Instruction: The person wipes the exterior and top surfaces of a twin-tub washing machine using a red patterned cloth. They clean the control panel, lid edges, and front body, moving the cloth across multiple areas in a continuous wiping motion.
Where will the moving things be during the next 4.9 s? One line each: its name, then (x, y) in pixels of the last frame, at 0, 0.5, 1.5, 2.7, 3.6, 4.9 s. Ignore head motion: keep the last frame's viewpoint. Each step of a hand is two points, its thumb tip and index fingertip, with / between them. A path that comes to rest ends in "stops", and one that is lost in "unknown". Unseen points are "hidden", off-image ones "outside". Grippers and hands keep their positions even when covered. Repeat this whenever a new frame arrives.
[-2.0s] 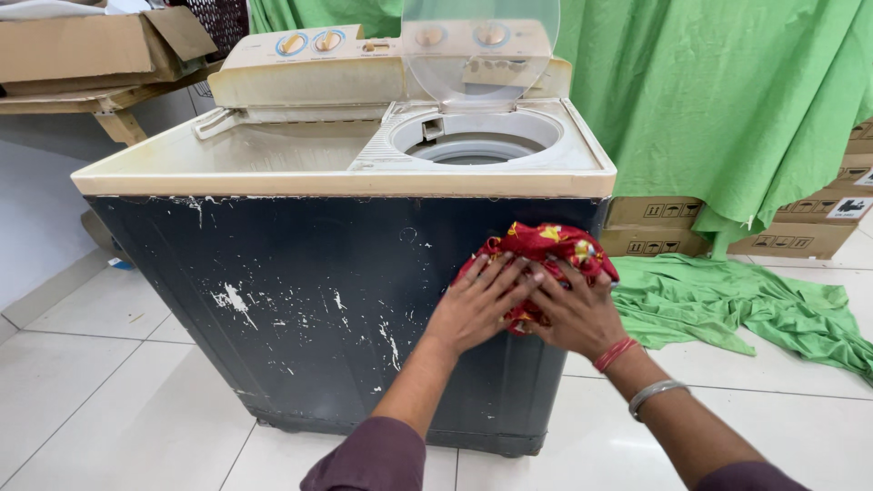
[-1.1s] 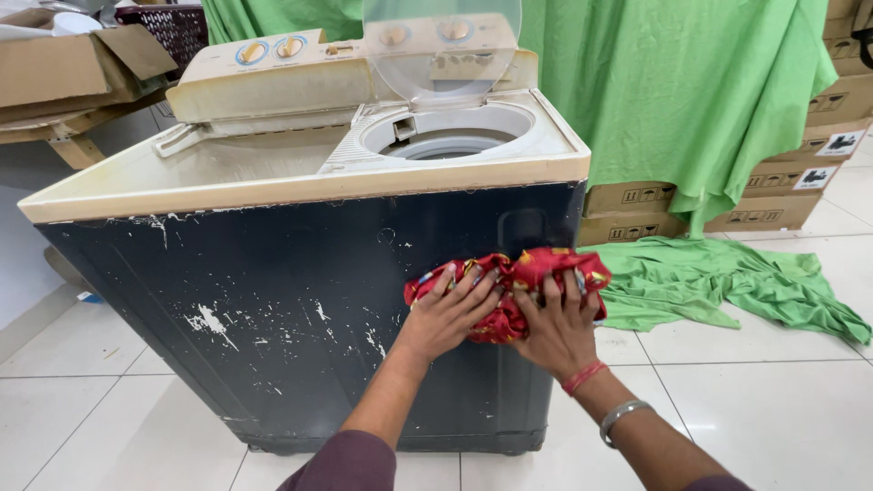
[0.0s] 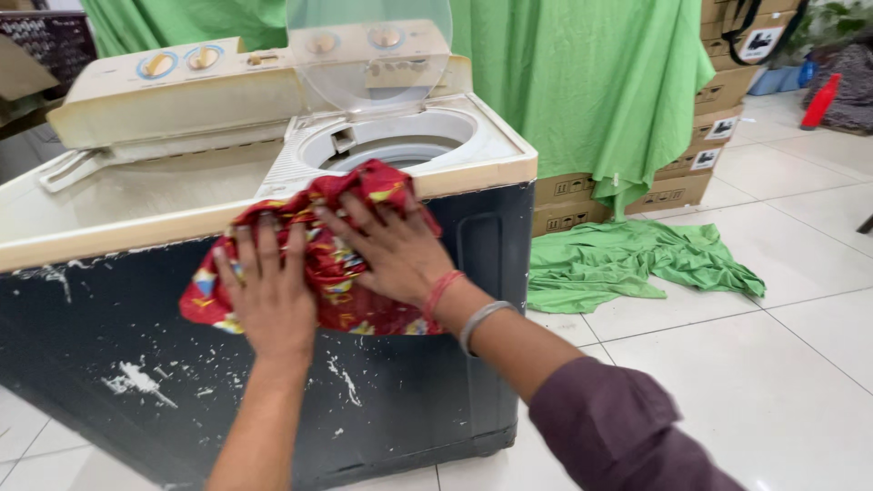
red patterned cloth: (322, 256) (259, 367) (427, 255) (445, 344) (192, 247) (156, 311)
left hand: (289, 267)/(293, 226) (279, 409)/(234, 380) (428, 276)/(479, 256) (418, 352)/(441, 322) (159, 233)/(142, 188) (140, 330)/(122, 279)
right hand: (361, 276)/(323, 214) (286, 399)/(244, 377) (494, 278)/(494, 244) (449, 356)/(445, 316) (204, 263)/(167, 193) (223, 332)/(177, 331)

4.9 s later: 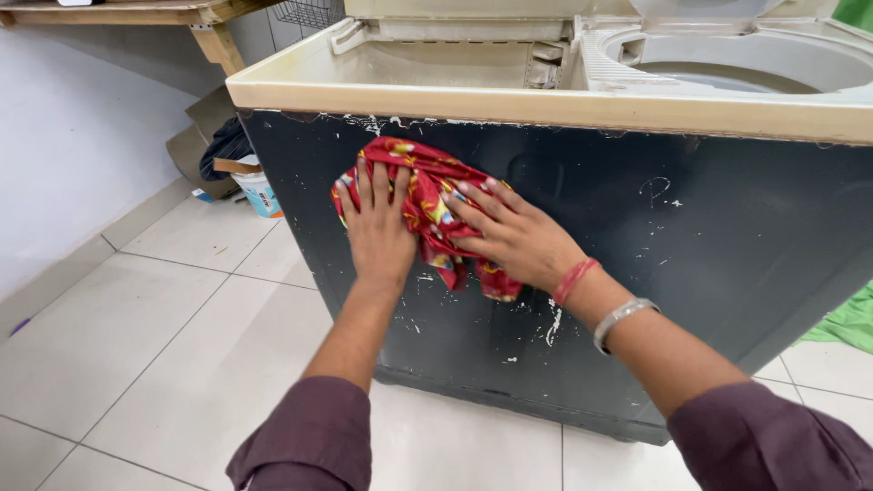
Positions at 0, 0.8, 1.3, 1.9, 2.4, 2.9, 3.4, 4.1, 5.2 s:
red patterned cloth: (426, 207) (411, 268) (364, 213) (387, 252) (411, 294) (662, 183) (554, 306) (539, 176) (673, 319)
left hand: (399, 221)/(401, 166) (433, 291)/(390, 252) (356, 215)/(325, 182) (392, 269)/(357, 235) (404, 291)/(364, 277) (649, 225)/(679, 171) (550, 325)/(561, 301) (540, 197)/(515, 136) (661, 345)/(665, 310)
right hand: (486, 248)/(448, 234) (447, 298)/(437, 278) (394, 246)/(383, 204) (435, 273)/(414, 244) (434, 307)/(409, 279) (674, 231)/(699, 189) (590, 340)/(595, 318) (600, 192)/(601, 171) (767, 344)/(765, 341)

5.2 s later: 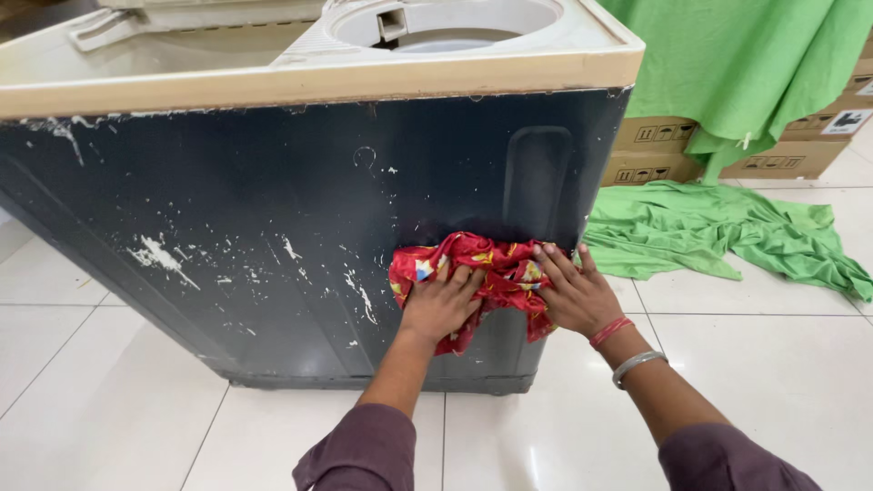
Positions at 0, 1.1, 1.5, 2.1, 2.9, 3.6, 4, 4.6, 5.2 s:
red patterned cloth: (480, 280) (424, 318) (549, 243) (439, 138) (500, 143) (375, 121) (441, 132) (464, 140) (371, 139)
left hand: (477, 305)/(477, 272) (426, 331)/(394, 313) (522, 237)/(529, 213) (295, 65)/(296, 74) (277, 70)/(286, 85) (287, 72)/(289, 79) (295, 92)/(287, 88) (337, 141)/(283, 85) (336, 168)/(283, 92)
right hand: (548, 289)/(550, 287) (441, 333)/(434, 295) (544, 227)/(546, 184) (368, 70)/(394, 61) (448, 95)/(468, 46) (306, 63)/(295, 40) (377, 92)/(372, 39) (414, 102)/(451, 63) (324, 122)/(329, 69)

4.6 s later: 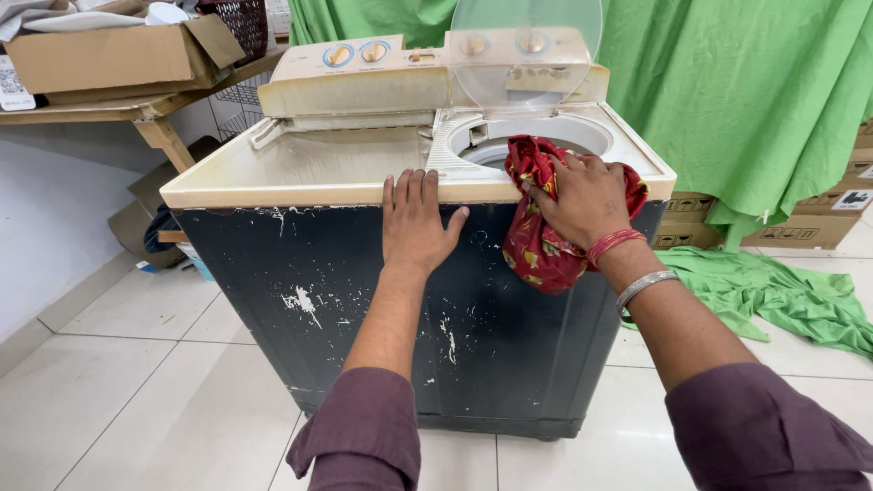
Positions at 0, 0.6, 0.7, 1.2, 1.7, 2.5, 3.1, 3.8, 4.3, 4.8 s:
red patterned cloth: (559, 215) (490, 211) (502, 212) (604, 200) (516, 214) (481, 194) (606, 202) (497, 216) (484, 203) (577, 232)
left hand: (464, 211)/(430, 172) (456, 229)/(428, 175) (464, 227)/(428, 172) (473, 227)/(432, 172) (465, 232)/(433, 175) (463, 228)/(434, 184) (462, 219)/(436, 182) (452, 216)/(432, 178) (466, 231)/(436, 180) (464, 222)/(436, 184)
right hand: (527, 189)/(551, 164) (458, 198)/(465, 163) (475, 202)/(477, 163) (612, 174)/(632, 174) (473, 206)/(478, 164) (440, 163)/(441, 149) (609, 173)/(627, 151) (456, 182)/(453, 157) (439, 170)/(439, 151) (570, 207)/(569, 162)

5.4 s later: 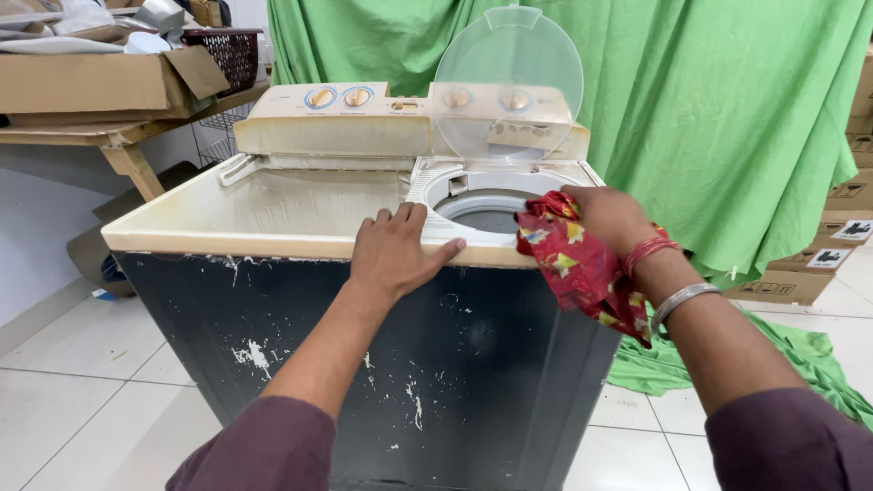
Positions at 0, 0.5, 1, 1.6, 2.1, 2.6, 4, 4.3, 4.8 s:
red patterned cloth: (580, 262) (527, 287) (542, 261) (540, 295) (533, 300) (520, 282) (549, 148) (545, 161) (552, 184)
round translucent spin-tub lid: (506, 87) (506, 87) (506, 87) (506, 87) (506, 87) (506, 87) (506, 87) (506, 87) (499, 108)
left hand: (457, 246)/(417, 214) (477, 234)/(460, 251) (479, 232)/(472, 245) (490, 243)/(478, 258) (489, 238)/(473, 235) (484, 266)/(475, 274) (479, 286)/(473, 291) (482, 279)/(479, 280) (491, 205)/(485, 202)
right hand: (550, 227)/(557, 197) (494, 252)/(520, 254) (509, 265)/(515, 234) (525, 278)/(532, 263) (523, 292)/(533, 277) (512, 259)/(530, 261) (561, 123)/(572, 124) (562, 134)/(571, 137) (572, 158)/(588, 155)

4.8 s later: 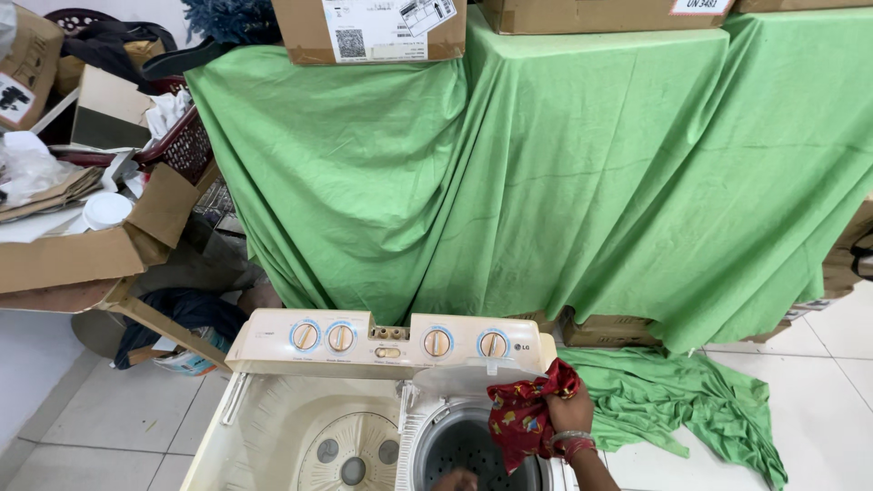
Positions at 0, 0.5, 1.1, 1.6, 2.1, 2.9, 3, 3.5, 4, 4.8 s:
red patterned cloth: (527, 412) (499, 370) (509, 368) (532, 360) (493, 363) (487, 355) (498, 351) (540, 388) (524, 380) (479, 358)
round translucent spin-tub lid: (477, 379) (461, 359) (473, 341) (482, 358) (469, 370) (478, 359) (479, 358) (485, 363) (477, 351) (501, 364)
left hand: (471, 456)/(466, 437) (462, 347)/(457, 328) (461, 342)/(457, 344) (456, 343)/(455, 345) (455, 350)/(455, 350) (459, 364)/(449, 355) (450, 358)/(450, 352) (458, 341)/(455, 344) (464, 341)/(459, 342) (485, 359)/(456, 343)
right hand: (546, 386)/(562, 372) (493, 350)/(503, 315) (520, 344)/(529, 326) (544, 343)/(550, 327) (498, 353)/(507, 326) (460, 361)/(461, 319) (480, 364)/(485, 326) (552, 365)/(563, 367) (516, 376)/(514, 377) (481, 361)/(472, 356)

